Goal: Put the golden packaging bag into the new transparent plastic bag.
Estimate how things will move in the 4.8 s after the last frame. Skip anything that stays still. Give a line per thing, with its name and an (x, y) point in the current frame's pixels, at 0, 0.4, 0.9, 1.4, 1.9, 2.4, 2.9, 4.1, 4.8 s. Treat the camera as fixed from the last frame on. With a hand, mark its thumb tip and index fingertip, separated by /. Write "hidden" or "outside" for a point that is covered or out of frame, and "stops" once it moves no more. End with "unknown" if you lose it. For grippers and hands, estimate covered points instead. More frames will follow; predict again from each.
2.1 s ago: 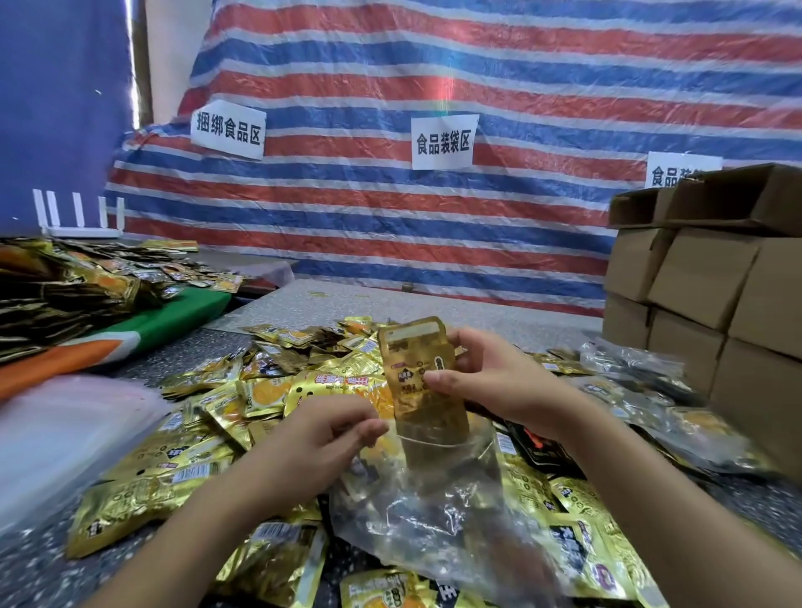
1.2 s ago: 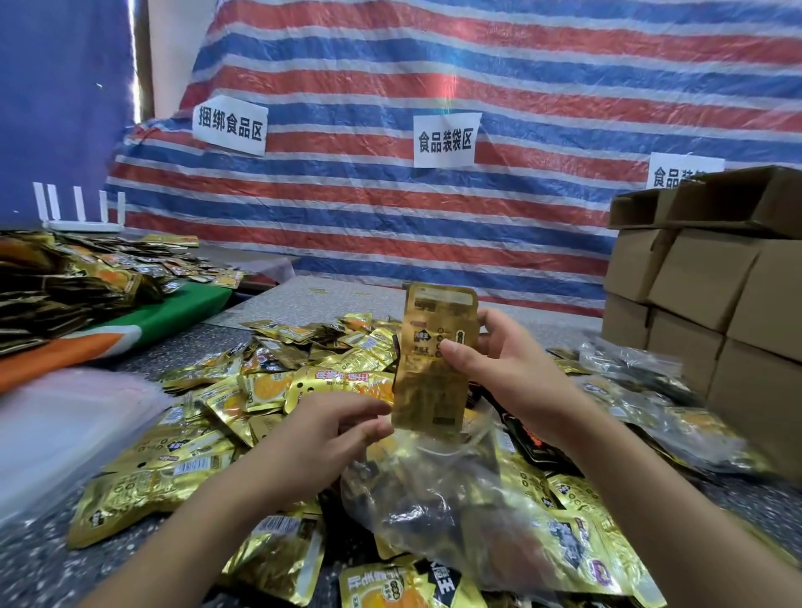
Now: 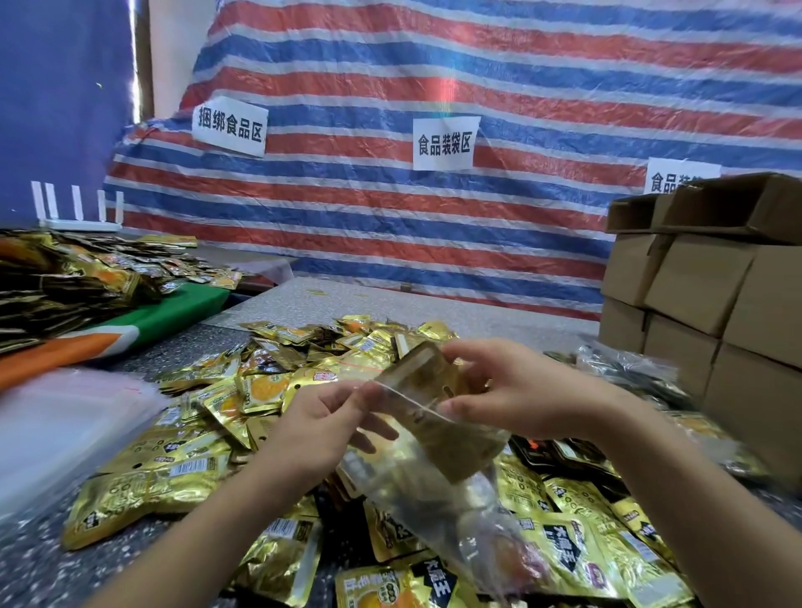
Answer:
transparent zip plastic bag: (436, 483) (429, 483) (436, 426) (440, 404) (427, 470) (421, 458) (417, 457) (418, 456) (420, 463)
bundle of golden packets: (441, 414) (425, 458) (432, 475) (437, 484) (426, 537) (423, 526) (423, 524) (423, 527) (425, 532)
bundle of golden packets with dark edge: hidden (428, 349) (428, 349) (428, 349) (428, 349) (428, 349) (423, 346) (473, 278) (452, 331)
left hand: (374, 381)/(402, 403) (383, 389)/(406, 400) (383, 334)/(414, 357) (398, 294)/(429, 323) (383, 374)/(398, 398) (373, 358)/(397, 390) (376, 365)/(390, 386) (378, 355)/(396, 374) (373, 354)/(395, 379)
right hand: (440, 405)/(420, 375) (402, 428)/(420, 429) (456, 376)/(449, 379) (464, 324)/(457, 330) (508, 348)/(500, 350) (437, 370)/(433, 322) (440, 346)/(433, 337) (485, 263)/(471, 261) (458, 322)/(440, 306)

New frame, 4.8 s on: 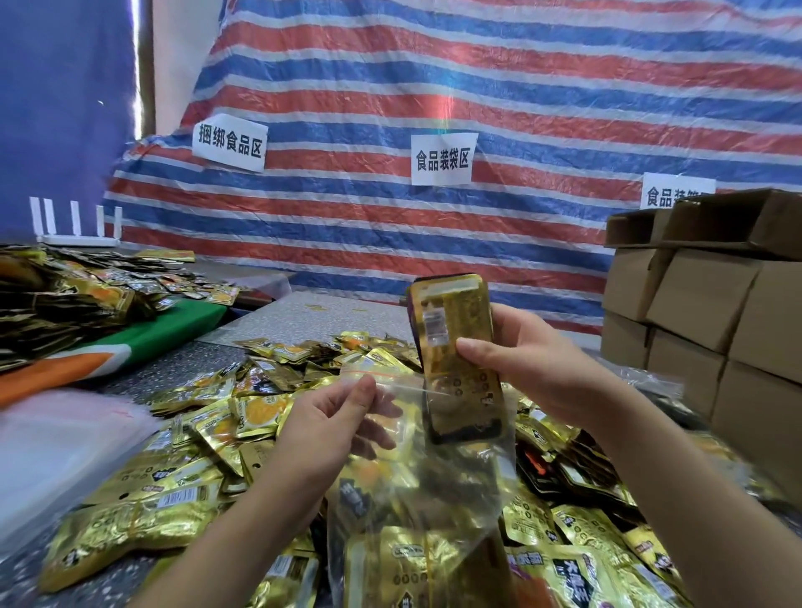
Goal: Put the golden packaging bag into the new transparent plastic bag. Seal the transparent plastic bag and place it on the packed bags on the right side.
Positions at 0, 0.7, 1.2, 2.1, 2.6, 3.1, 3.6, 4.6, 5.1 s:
bundle of golden packets with dark edge: (456, 359) (445, 413) (439, 439) (425, 496) (417, 495) (417, 500) (418, 499) (418, 500) (406, 505)
left hand: (372, 378)/(396, 403) (376, 379)/(405, 408) (386, 385)/(404, 416) (362, 378)/(387, 400) (355, 378)/(375, 400) (351, 381)/(370, 390) (352, 383)/(370, 392) (356, 382)/(372, 395) (345, 376)/(364, 389)
right hand: (460, 344)/(441, 326) (430, 402)/(424, 394) (413, 424)/(421, 395) (416, 393)/(419, 381) (388, 379)/(390, 386) (359, 381)/(372, 393) (359, 385)/(371, 397) (367, 383)/(369, 395) (389, 392)/(402, 404)

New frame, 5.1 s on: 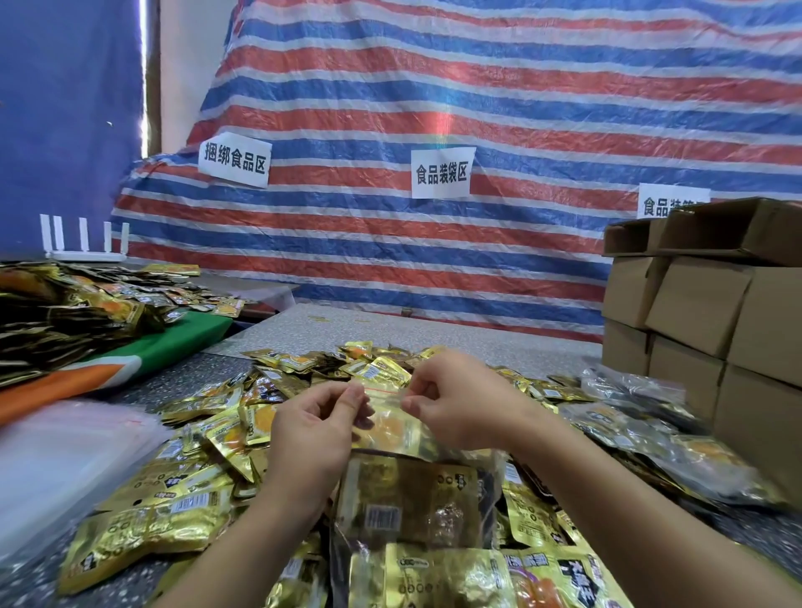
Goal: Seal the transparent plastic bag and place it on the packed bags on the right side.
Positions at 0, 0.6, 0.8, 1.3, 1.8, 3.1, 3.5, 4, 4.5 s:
transparent zip plastic bag: (417, 506) (426, 515) (428, 516) (430, 519) (426, 518) (431, 517) (440, 515) (445, 502) (635, 406)
bundle of golden packets: (432, 582) (436, 589) (438, 591) (438, 595) (432, 598) (433, 601) (436, 599) (437, 575) (626, 391)
bundle of golden packets with dark edge: (414, 503) (423, 511) (425, 512) (425, 513) (421, 513) (418, 511) (424, 511) (441, 483) (629, 418)
left hand: (353, 382)/(371, 394) (369, 390)/(384, 404) (367, 387)/(382, 402) (376, 392)/(388, 404) (373, 390)/(383, 398) (361, 383)/(377, 388) (373, 385)/(386, 394) (341, 369)/(365, 379) (345, 383)/(369, 393)
right hand: (395, 396)/(408, 408) (382, 398)/(388, 405) (384, 393)/(386, 406) (379, 393)/(389, 405) (387, 392)/(386, 404) (498, 416)/(508, 434) (488, 429)/(494, 424) (465, 467)/(480, 477) (631, 407)/(634, 409)

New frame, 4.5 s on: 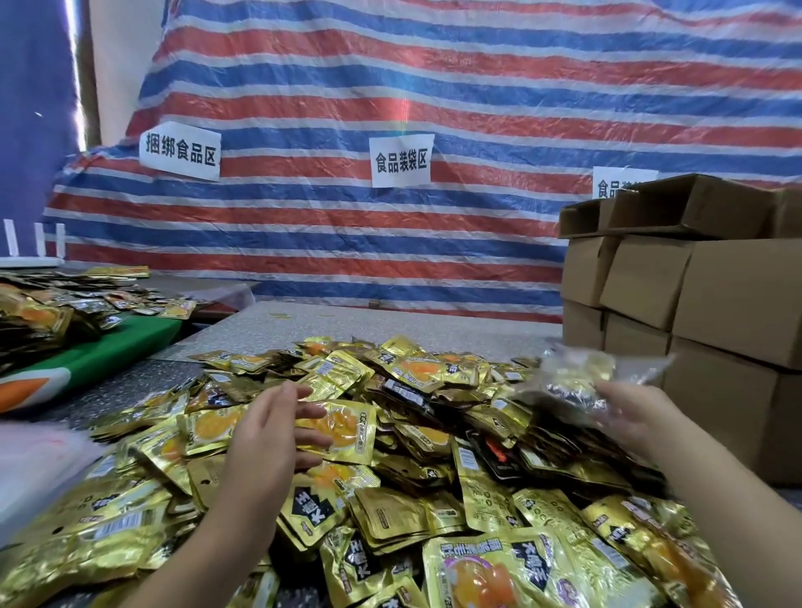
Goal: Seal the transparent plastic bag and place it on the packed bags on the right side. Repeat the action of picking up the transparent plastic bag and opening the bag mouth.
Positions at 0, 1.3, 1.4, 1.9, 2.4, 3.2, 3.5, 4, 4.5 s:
transparent zip plastic bag: (586, 382) (609, 424) stops
bundle of golden packets: (579, 369) (558, 392) stops
transparent zip plastic bag: hidden outside outside outside outside (344, 427) (360, 443) (357, 442) (353, 449)
left hand: (286, 382)/(315, 390) (307, 395)/(320, 408) (286, 378)/(294, 392) (66, 447)/(28, 441) (31, 487)/(16, 487) (410, 450)/(416, 437) (422, 500)/(424, 496) (421, 464)/(402, 485) (412, 453)/(401, 497)
right hand: (584, 384)/(587, 385) (426, 427)/(425, 474) (425, 429)/(426, 475) (419, 438)/(421, 483) (415, 441)/(420, 488) (441, 419)/(423, 452) (441, 446)/(438, 463) (415, 449)/(405, 453) (394, 477)/(388, 495)

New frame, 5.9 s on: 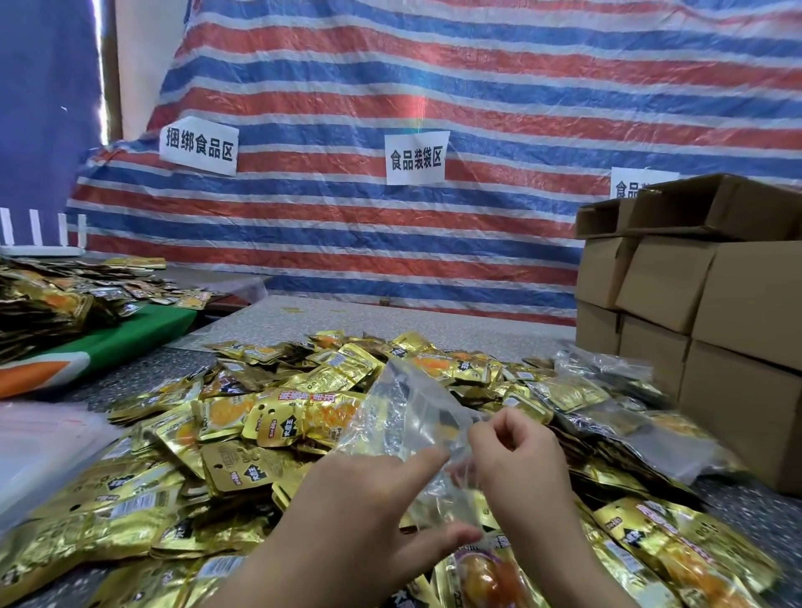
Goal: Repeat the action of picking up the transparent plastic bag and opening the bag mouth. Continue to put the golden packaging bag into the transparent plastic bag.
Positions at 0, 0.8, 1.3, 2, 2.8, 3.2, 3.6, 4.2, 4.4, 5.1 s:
transparent zip plastic bag: (407, 432) (435, 422) (375, 410) (384, 495) (386, 500) (397, 505) (409, 501) (398, 496) (395, 491) (403, 483)
bundle of golden packets: hidden hidden hidden (467, 404) (476, 363) (468, 387) (477, 330) (428, 443) (429, 443) (415, 496)
left hand: (483, 535)/(460, 462) (372, 397)/(364, 432) (291, 338)/(290, 400) (337, 387)/(301, 446) (342, 387)/(304, 441) (350, 400)/(316, 448) (361, 420)/(337, 458) (348, 403)/(346, 438) (353, 392)/(367, 397) (384, 413)/(402, 435)
right hand: (470, 434)/(482, 461) (523, 375)/(492, 441) (505, 410)/(498, 422) (476, 410)/(470, 357) (505, 313)/(482, 325) (462, 362)/(462, 360) (485, 321)/(476, 305) (422, 434)/(409, 394) (419, 436)/(410, 400) (394, 455)/(371, 454)

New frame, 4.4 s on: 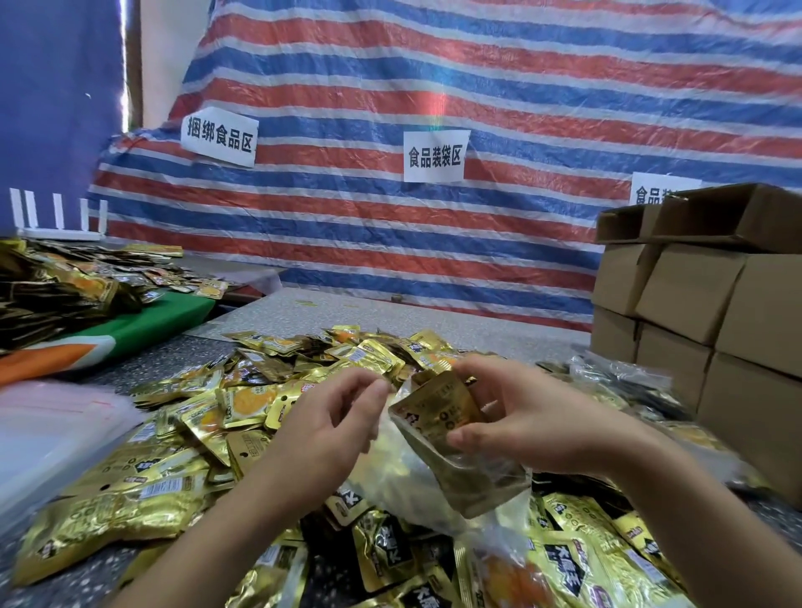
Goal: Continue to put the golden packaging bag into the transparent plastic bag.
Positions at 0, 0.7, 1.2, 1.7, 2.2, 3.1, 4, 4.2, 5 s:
transparent zip plastic bag: (432, 489) (437, 482) (416, 446) (415, 406) (399, 462) (397, 455) (404, 459) (398, 462) (397, 477)
bundle of golden packets: (457, 443) (444, 494) (430, 484) (416, 491) (395, 547) (393, 542) (391, 543) (390, 544) (389, 556)
bundle of golden packets with orange picture: hidden hidden hidden hidden hidden (438, 396) (469, 258) (442, 316) (424, 390)
left hand: (387, 388)/(397, 394) (414, 410)/(430, 433) (390, 374)/(403, 382) (384, 384)/(406, 398) (354, 359)/(376, 384) (352, 360)/(376, 380) (370, 371)/(381, 385) (366, 369)/(381, 381) (362, 365)/(389, 389)
right hand: (448, 435)/(438, 399) (423, 453)/(400, 451) (435, 409)/(439, 408) (440, 324)/(446, 324) (413, 339)/(414, 352) (431, 395)/(449, 408) (480, 267)/(456, 261) (451, 321)/(440, 302) (433, 381)/(425, 384)

